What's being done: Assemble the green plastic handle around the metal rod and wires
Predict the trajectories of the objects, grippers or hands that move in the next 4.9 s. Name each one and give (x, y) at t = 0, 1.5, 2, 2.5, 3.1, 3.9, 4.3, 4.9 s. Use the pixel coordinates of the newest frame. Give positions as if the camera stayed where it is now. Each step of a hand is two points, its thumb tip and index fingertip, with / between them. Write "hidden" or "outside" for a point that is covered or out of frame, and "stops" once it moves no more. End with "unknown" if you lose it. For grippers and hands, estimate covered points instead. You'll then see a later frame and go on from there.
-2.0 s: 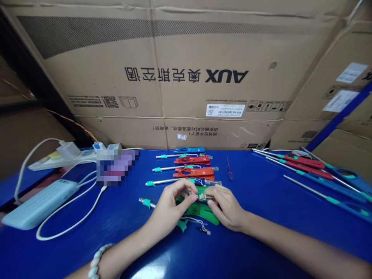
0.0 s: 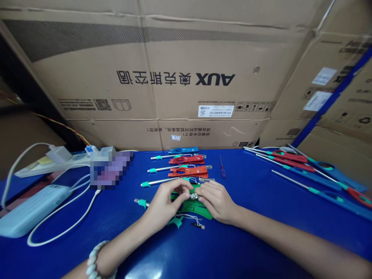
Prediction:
small clear plastic fuel tank: (195, 197) (197, 194) (201, 201) (203, 202) (196, 194) (195, 197) (195, 197) (194, 192)
left hand: (190, 192)/(193, 191) (191, 191)/(191, 201) (194, 201)/(192, 211) (199, 198)/(196, 207) (191, 191)/(189, 202) (189, 194)/(190, 204) (190, 195)/(193, 203) (189, 191)/(189, 202)

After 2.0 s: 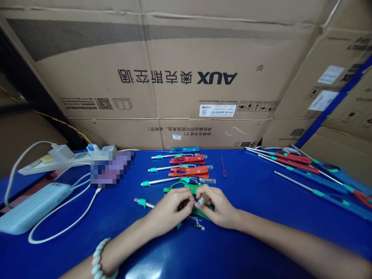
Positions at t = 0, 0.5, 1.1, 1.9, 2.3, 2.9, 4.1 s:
small clear plastic fuel tank: (201, 201) (203, 203) (196, 194) (195, 197) (195, 197) (194, 192) (200, 182)
left hand: (194, 201)/(191, 212) (199, 198)/(196, 207) (191, 191)/(188, 202) (189, 194)/(190, 204) (189, 196)/(192, 204) (189, 191)/(188, 202) (200, 214)/(195, 219)
right hand: (198, 203)/(198, 202) (202, 201)/(197, 202) (198, 196)/(195, 198) (196, 198)/(194, 200) (197, 198)/(196, 201) (195, 194)/(194, 197) (201, 185)/(201, 188)

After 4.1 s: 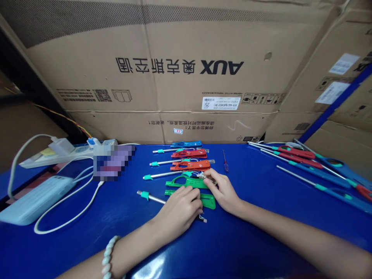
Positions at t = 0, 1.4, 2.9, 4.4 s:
small clear plastic fuel tank: (203, 176) (202, 188) (202, 191) (200, 205)
metal rod with teal collar and wires: (157, 199) (149, 199) (151, 198) (169, 207)
green plastic handle half: (204, 200) (204, 200) (204, 200) (186, 198)
left hand: (202, 207)/(198, 212) (196, 191)/(193, 192) (194, 190)/(193, 196) (163, 209)/(168, 205)
right hand: (204, 179)/(204, 181) (202, 192)/(199, 189) (201, 195)/(199, 193) (198, 208)/(200, 207)

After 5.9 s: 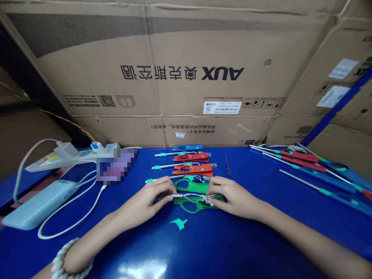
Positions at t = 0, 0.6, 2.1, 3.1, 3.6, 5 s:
small clear plastic fuel tank: (212, 197) (212, 198) (211, 199) (206, 201) stops
right hand: (210, 199)/(208, 199) (208, 200)/(209, 198) (209, 200)/(206, 199) (208, 203)/(207, 204) (205, 208)/(206, 208) (207, 202)/(208, 207)

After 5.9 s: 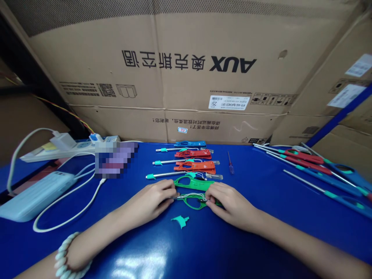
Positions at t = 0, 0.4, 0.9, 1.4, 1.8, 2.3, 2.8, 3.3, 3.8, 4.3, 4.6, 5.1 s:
metal rod with teal collar and wires: (179, 198) (183, 197) (152, 199) stops
left hand: (174, 198)/(177, 203) (181, 196)/(186, 194) (193, 193)/(198, 196) (192, 194)/(196, 197) (194, 195)/(196, 198) (195, 194)/(196, 197) (194, 195)/(196, 198) (193, 194)/(194, 198) (195, 194)/(193, 198) (193, 196)/(192, 199) (194, 194)/(193, 199) (193, 197)/(198, 198)

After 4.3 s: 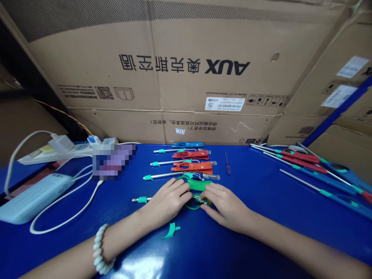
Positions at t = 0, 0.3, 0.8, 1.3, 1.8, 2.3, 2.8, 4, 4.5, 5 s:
left hand: (190, 196)/(188, 200) (190, 195)/(189, 199) (189, 197)/(195, 198) (189, 199)/(197, 196) (188, 196)/(194, 197) (188, 195)/(192, 198) (191, 199)/(197, 197) (190, 195)/(193, 197) stops
right hand: (202, 204)/(203, 205) (203, 206)/(203, 205) (203, 206)/(203, 205) (202, 207)/(202, 204) (205, 206)/(206, 207) (204, 204)/(206, 207) (204, 205)/(206, 207) (205, 198)/(205, 202) (204, 196)/(204, 201) (202, 197)/(203, 202)

